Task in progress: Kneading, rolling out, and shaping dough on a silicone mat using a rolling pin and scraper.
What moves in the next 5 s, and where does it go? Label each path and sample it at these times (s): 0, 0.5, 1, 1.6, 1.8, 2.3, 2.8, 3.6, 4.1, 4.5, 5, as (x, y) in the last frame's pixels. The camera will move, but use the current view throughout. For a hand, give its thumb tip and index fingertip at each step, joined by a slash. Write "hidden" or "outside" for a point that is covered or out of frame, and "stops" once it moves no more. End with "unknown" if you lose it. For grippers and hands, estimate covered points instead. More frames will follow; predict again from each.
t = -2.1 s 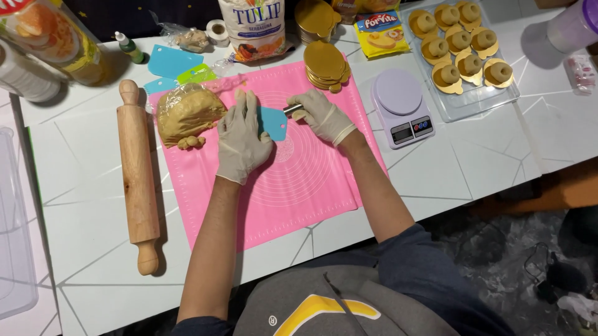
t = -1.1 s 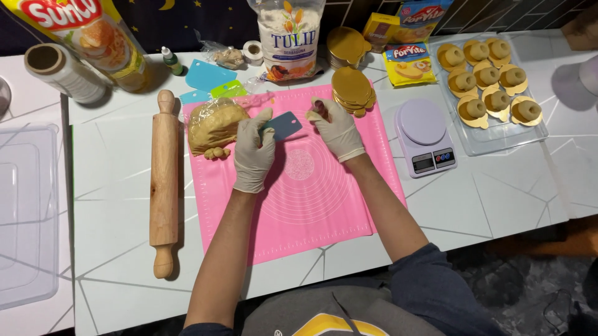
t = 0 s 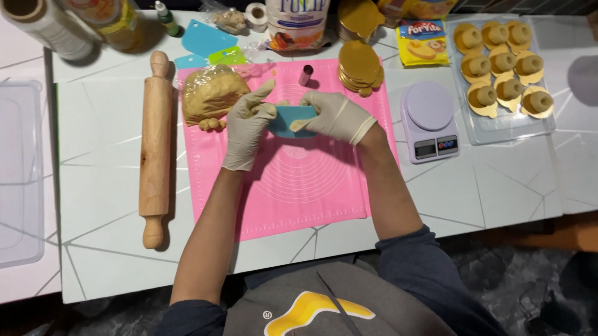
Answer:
blue plastic dough scraper: (292, 121) (300, 82) (302, 74) (278, 78) (240, 87) (219, 91) (254, 95) (250, 93) (248, 96) (268, 68) (292, 125)
left hand: (278, 106)/(266, 86) (272, 124)/(243, 83) (263, 121)/(249, 89) (258, 125)/(227, 90) (264, 135)/(229, 102) (242, 129)/(199, 105) (277, 129)/(251, 98) (278, 130)/(254, 103) (275, 144)/(240, 110) (261, 131)/(241, 110) (253, 104)/(252, 98)
right hand: (295, 129)/(303, 116) (293, 99)/(298, 75) (306, 85)/(309, 64) (285, 86)/(282, 70) (254, 93)/(244, 82) (217, 97)/(213, 97) (276, 105)/(268, 94) (274, 98)/(265, 89) (266, 99)/(256, 90) (271, 76)/(279, 56) (296, 123)/(298, 116)

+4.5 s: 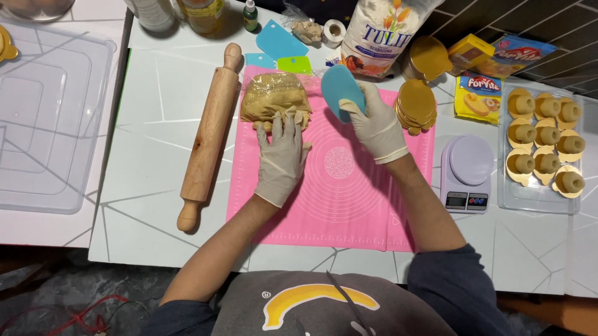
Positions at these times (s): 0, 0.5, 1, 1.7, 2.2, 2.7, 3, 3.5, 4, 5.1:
blue plastic dough scraper: (342, 92) (343, 148) (346, 149) (347, 150) (347, 150) (347, 150) (346, 150) (347, 151) (357, 166) (357, 166)
clear plastic wrap: (280, 83) (278, 78) (283, 78) (311, 72) (313, 71) (284, 102) stops
left hand: (310, 145)/(297, 120) (304, 114)/(306, 108) (314, 102)/(313, 107) (332, 39)/(316, 35) (324, 31)/(323, 30) (328, 39)/(350, 0) (288, 53)/(340, 29) (254, 137)/(308, 84) (355, 177)/(346, 115) (263, 145)/(272, 118)
right hand: (341, 100)/(353, 83) (347, 147)/(348, 140) (348, 147)/(351, 138) (352, 146)/(350, 139) (351, 146)/(350, 139) (350, 148)/(352, 137) (348, 149)/(354, 128) (346, 149)/(359, 130) (322, 171)/(337, 146) (302, 143)/(297, 148)

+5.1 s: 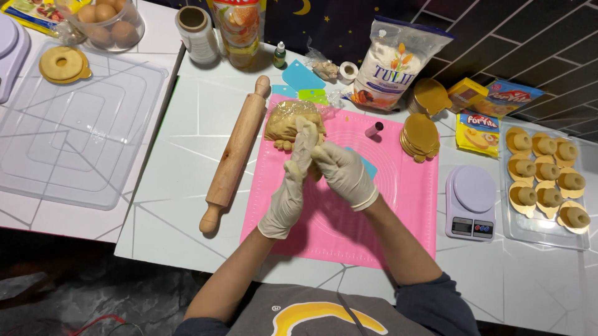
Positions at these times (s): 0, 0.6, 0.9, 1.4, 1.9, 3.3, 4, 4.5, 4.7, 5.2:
left hand: (286, 152)/(296, 129) (295, 171)/(317, 156) (319, 193)/(330, 146) (343, 205)/(329, 149) (354, 214)/(337, 148) (268, 175)/(321, 154) (264, 201)/(307, 152) (255, 182)/(312, 151) (255, 181)/(315, 151) (321, 172)/(296, 130)
right hand: (318, 157)/(313, 161) (327, 163)/(321, 174) (328, 157)/(329, 173) (325, 168)/(332, 174) (317, 183)/(336, 191) (327, 170)/(334, 193) (321, 187)/(327, 203) (333, 173)/(335, 177) (328, 170)/(327, 175) (313, 203)/(317, 206)

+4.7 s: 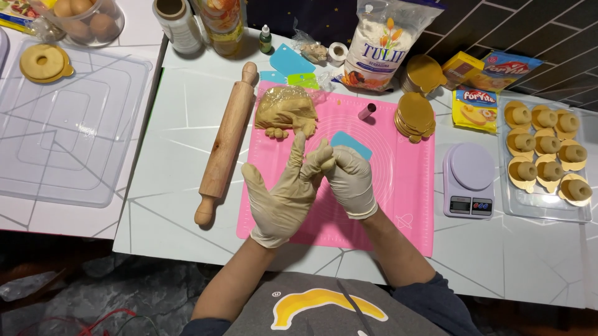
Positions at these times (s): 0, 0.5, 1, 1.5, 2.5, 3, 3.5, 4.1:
blue plastic dough scraper: (351, 146) (351, 146) (351, 146) (355, 154) (355, 155) (345, 166) (320, 147) (280, 102)
small metal tube cutter: (367, 111) (367, 111) (367, 111) (367, 111) (385, 153) (381, 106) (370, 104) (370, 104)
left hand: (243, 169)/(303, 135) (308, 156)/(281, 113) (302, 159)/(300, 137) (337, 180)/(344, 127) (347, 173)/(350, 127) (331, 165)/(336, 157) (321, 149)/(319, 138) (320, 152)/(306, 128)
right hand: (318, 153)/(317, 159) (304, 188)/(309, 190) (306, 200)/(309, 204) (351, 182)/(375, 149) (381, 158)/(378, 150) (365, 111)/(373, 99) (326, 160)/(323, 142) (299, 109)/(288, 105)

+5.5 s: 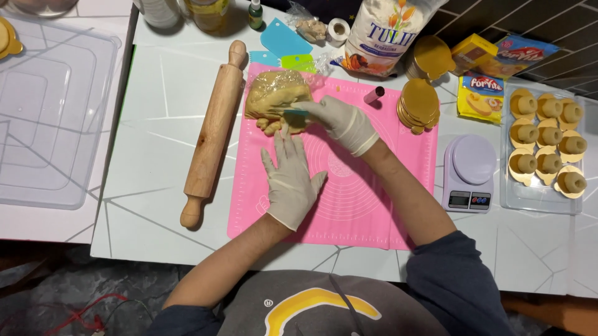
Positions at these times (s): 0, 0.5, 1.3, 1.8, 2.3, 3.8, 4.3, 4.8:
blue plastic dough scraper: (296, 114) (276, 108) (288, 113) (295, 111) (276, 113) (291, 115) (289, 117) (296, 104)
small portion of dough: hidden hidden hidden (295, 125) (284, 127) (273, 134) (274, 139) (262, 139)
left hand: (325, 172)/(297, 137) (325, 167)/(300, 130) (323, 170)/(301, 138) (303, 155)/(265, 122) (289, 143)/(278, 132) (286, 147)/(260, 132) (274, 149)/(266, 141) (266, 150)/(258, 104)
right hand: (305, 124)/(292, 107) (300, 110)/(290, 104) (295, 130)/(284, 112) (302, 123)/(301, 110) (288, 118)/(284, 108) (296, 127)/(289, 109) (296, 126)/(291, 111) (298, 114)/(300, 88)

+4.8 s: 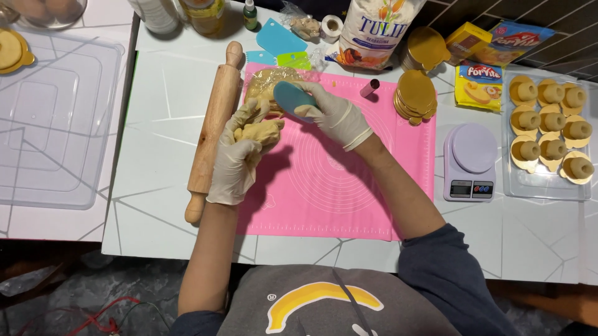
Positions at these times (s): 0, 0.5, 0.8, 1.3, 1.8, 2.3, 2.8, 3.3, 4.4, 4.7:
small portion of dough: (261, 133) (278, 125) (322, 152) (334, 149) (320, 136) (329, 134) (338, 139) (348, 151) (345, 156) (353, 170)
left hand: (264, 144)/(255, 100) (260, 99)/(281, 102) (307, 120)/(326, 123) (344, 159)/(336, 130) (327, 134)/(325, 121) (334, 135)/(331, 117) (348, 150)/(341, 127) (351, 160)/(344, 133) (350, 167)/(342, 149) (349, 161)/(348, 151)
right hand: (295, 109)/(296, 83) (325, 108)/(325, 91) (314, 177)/(327, 132) (335, 162)/(345, 139) (478, 196)/(487, 185) (480, 201)/(484, 187) (443, 186)/(449, 179) (342, 166)/(357, 136) (339, 166)/(349, 141) (349, 168)/(347, 174)

